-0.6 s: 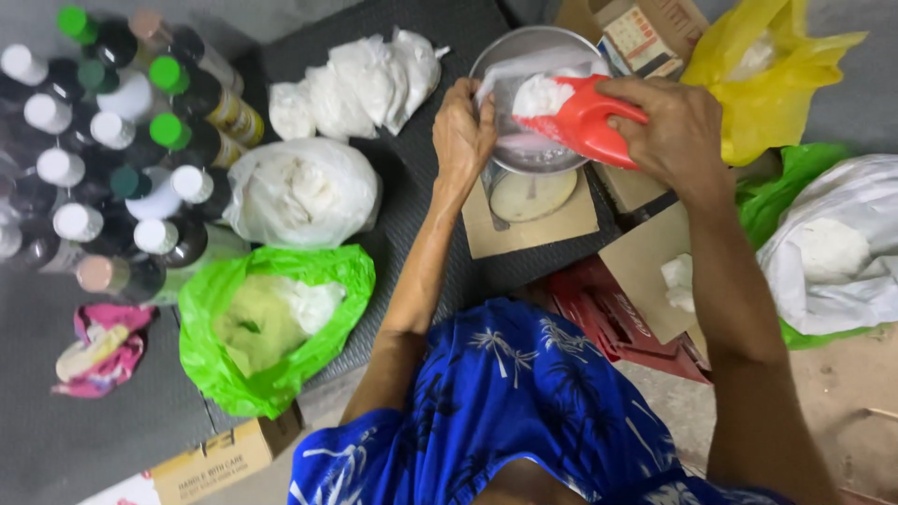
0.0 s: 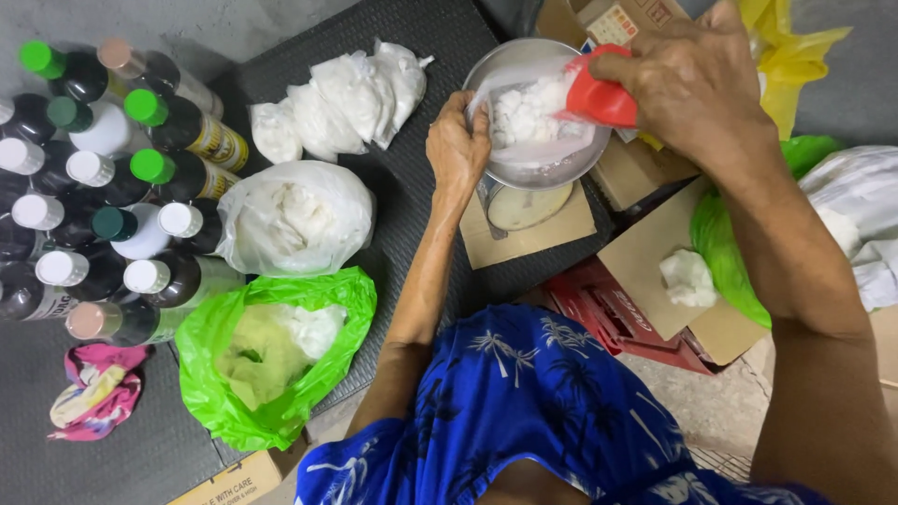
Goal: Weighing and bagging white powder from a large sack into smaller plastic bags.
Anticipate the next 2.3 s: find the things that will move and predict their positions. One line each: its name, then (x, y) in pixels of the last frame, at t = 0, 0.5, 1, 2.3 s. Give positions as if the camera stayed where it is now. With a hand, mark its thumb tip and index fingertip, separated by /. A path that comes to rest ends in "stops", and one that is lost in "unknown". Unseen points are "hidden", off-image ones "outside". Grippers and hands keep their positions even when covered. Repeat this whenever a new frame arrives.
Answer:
red plastic scoop: (600, 90) (585, 101) (605, 92) (827, 255)
small clear plastic bag: (530, 112) (527, 108) (531, 104) (488, 121)
left hand: (482, 104)/(476, 97) (481, 99)/(476, 90) (487, 97)/(472, 79) (752, 222)/(764, 186)
right hand: (624, 81)/(606, 73) (606, 81)/(586, 75) (633, 89)/(619, 75) (845, 270)/(874, 276)

